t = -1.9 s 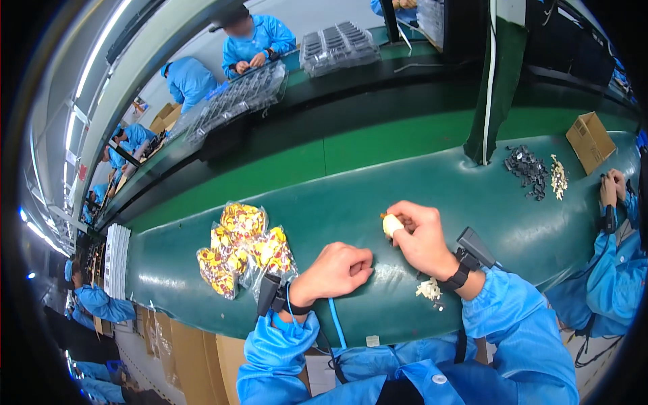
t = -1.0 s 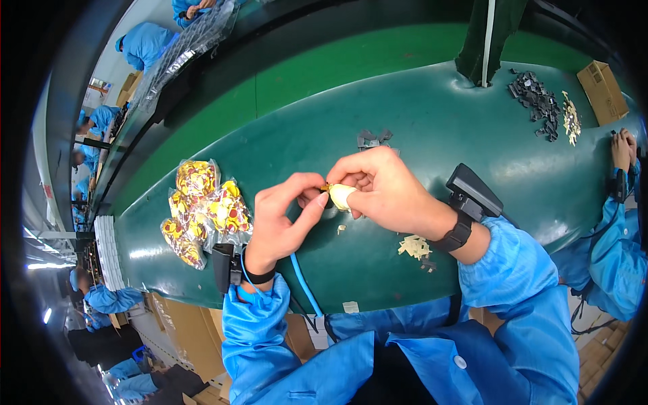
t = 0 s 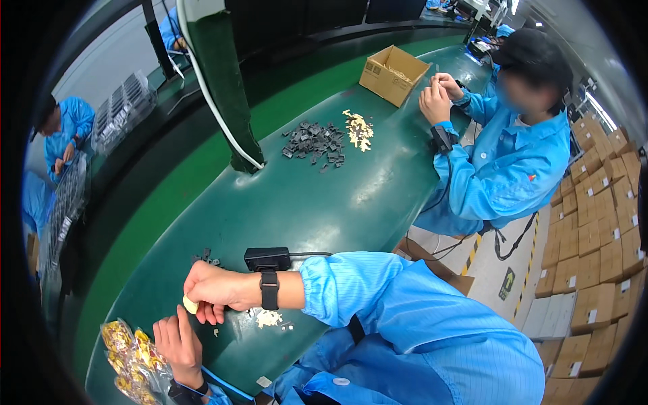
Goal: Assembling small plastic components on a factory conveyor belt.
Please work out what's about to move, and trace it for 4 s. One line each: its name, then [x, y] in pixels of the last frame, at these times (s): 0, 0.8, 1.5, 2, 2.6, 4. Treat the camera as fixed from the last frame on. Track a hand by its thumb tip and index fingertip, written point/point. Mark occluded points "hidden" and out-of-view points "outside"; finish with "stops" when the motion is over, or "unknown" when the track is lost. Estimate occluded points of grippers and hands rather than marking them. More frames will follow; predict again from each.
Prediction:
black plastic part with orange flex tab: [194, 270] [197, 218] hidden hidden hidden hidden
left hand: [185, 319]/[179, 306] [216, 294]/[201, 277] [218, 290]/[211, 279] [222, 287]/[214, 275] [206, 278]/[202, 273] [204, 284]/[197, 279]
right hand: [191, 301]/[196, 312] [204, 216]/[200, 223] [204, 245]/[204, 249] [205, 242]/[202, 247] [202, 243]/[201, 248] [201, 250]/[201, 257]

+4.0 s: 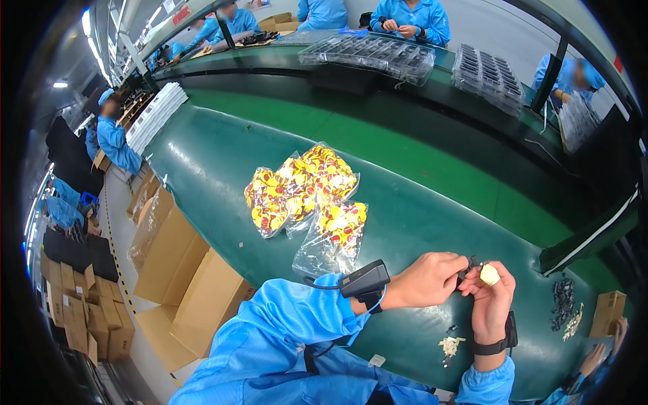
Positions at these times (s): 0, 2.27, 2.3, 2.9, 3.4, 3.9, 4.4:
right hand: [490, 269]/[481, 269] [472, 281]/[470, 277] [472, 281]/[470, 277] [468, 283]/[468, 278] [469, 282]/[467, 278] stops

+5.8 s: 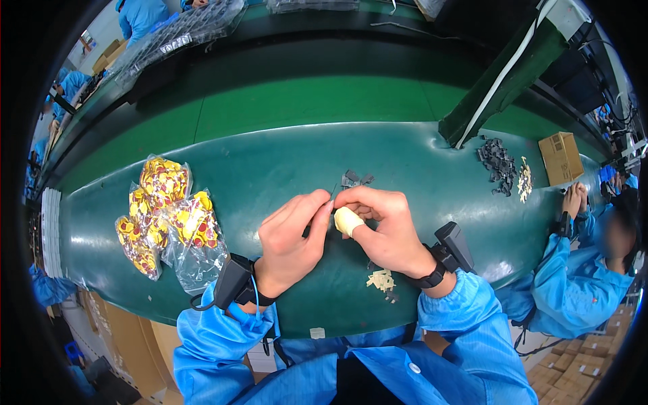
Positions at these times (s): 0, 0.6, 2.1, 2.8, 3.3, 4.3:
left hand: [326, 203]/[326, 196] [327, 221]/[334, 199] [320, 201]/[328, 199] [318, 200]/[328, 199] [308, 190]/[317, 191] [318, 203]/[326, 206]

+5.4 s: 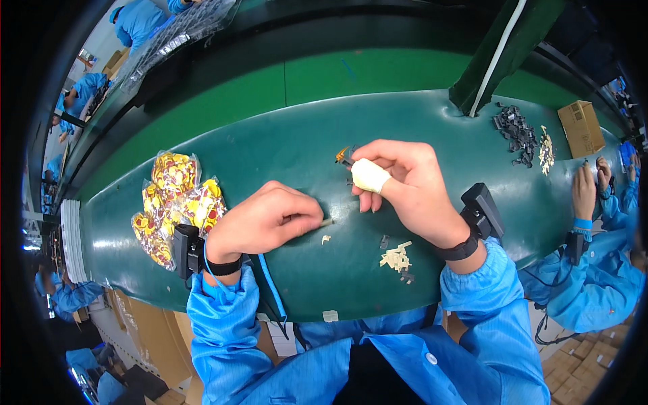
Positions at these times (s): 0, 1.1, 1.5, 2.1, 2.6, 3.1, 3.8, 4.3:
black plastic part with orange flex tab: [345, 160] [329, 203] [331, 200] [333, 191] [335, 190] [338, 193] [333, 187] [332, 190]
small beige backing paper strip: [327, 222] [319, 241] stops
left hand: [316, 217]/[313, 217] [305, 215]/[313, 210] [310, 214]/[317, 209] [323, 197]/[319, 180] [323, 198]/[325, 187] [325, 205]/[333, 191] [323, 198]/[326, 158] [320, 185]/[330, 162]
right hand: [361, 169]/[353, 173] [347, 209]/[341, 209] [347, 202]/[343, 204] [346, 196]/[334, 189] [347, 197]/[333, 192] [348, 193]/[339, 194] [354, 189]/[343, 174] [346, 194]/[338, 200]

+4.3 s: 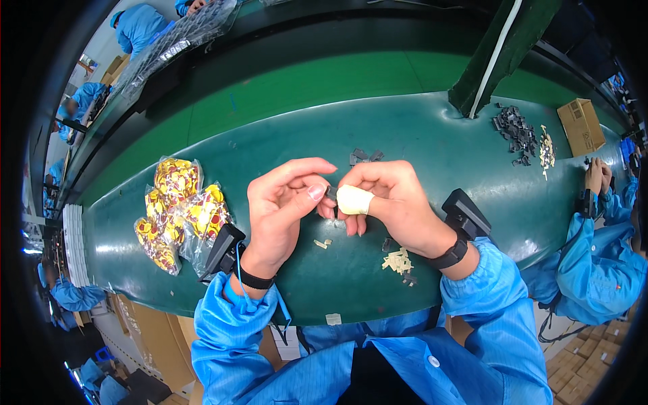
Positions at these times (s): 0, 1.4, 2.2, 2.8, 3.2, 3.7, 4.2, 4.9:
black plastic part with orange flex tab: [332, 193] hidden [334, 191] [430, 115] [438, 121] stops
left hand: [319, 189]/[330, 166] [327, 191]/[336, 178] [326, 192]/[330, 191] [320, 180]/[327, 182] [331, 190]/[336, 194] [343, 207]/[347, 206] [372, 254]/[385, 240] [385, 257]/[392, 244]
right hand: [346, 197]/[338, 203] [346, 196]/[342, 207] [341, 195]/[338, 203] [440, 117]/[439, 120] [394, 170]/[395, 170] [399, 184]/[408, 184] [355, 186]/[371, 190] [357, 177]/[369, 186]

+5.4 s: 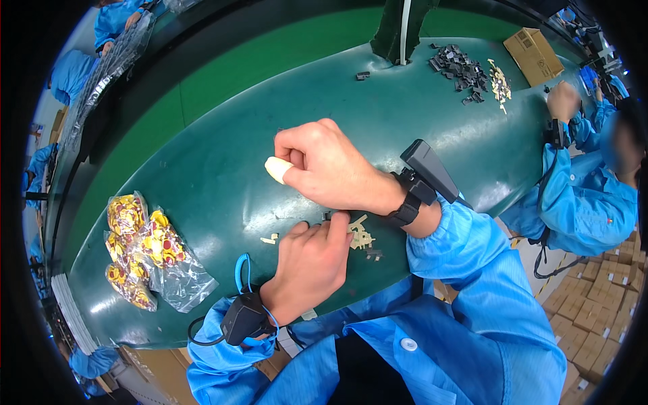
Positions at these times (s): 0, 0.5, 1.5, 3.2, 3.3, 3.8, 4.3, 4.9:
flex tab with beige backing: hidden hidden hidden [347, 249] [312, 223] [278, 198] [272, 187] [271, 183]
left hand: [346, 236]/[347, 225] [336, 248]/[345, 227] [340, 257]/[345, 241] [327, 256]/[330, 249] [300, 236]/[300, 228] [274, 210]/[274, 201] [269, 200]/[263, 193] [264, 187]/[270, 186]
right hand: [281, 165]/[294, 170] [280, 163]/[294, 168] [277, 166]/[288, 169] [273, 158]/[285, 161] [274, 165]/[281, 172] [290, 188]/[283, 197] [282, 181]/[280, 182] [278, 182]/[274, 182]

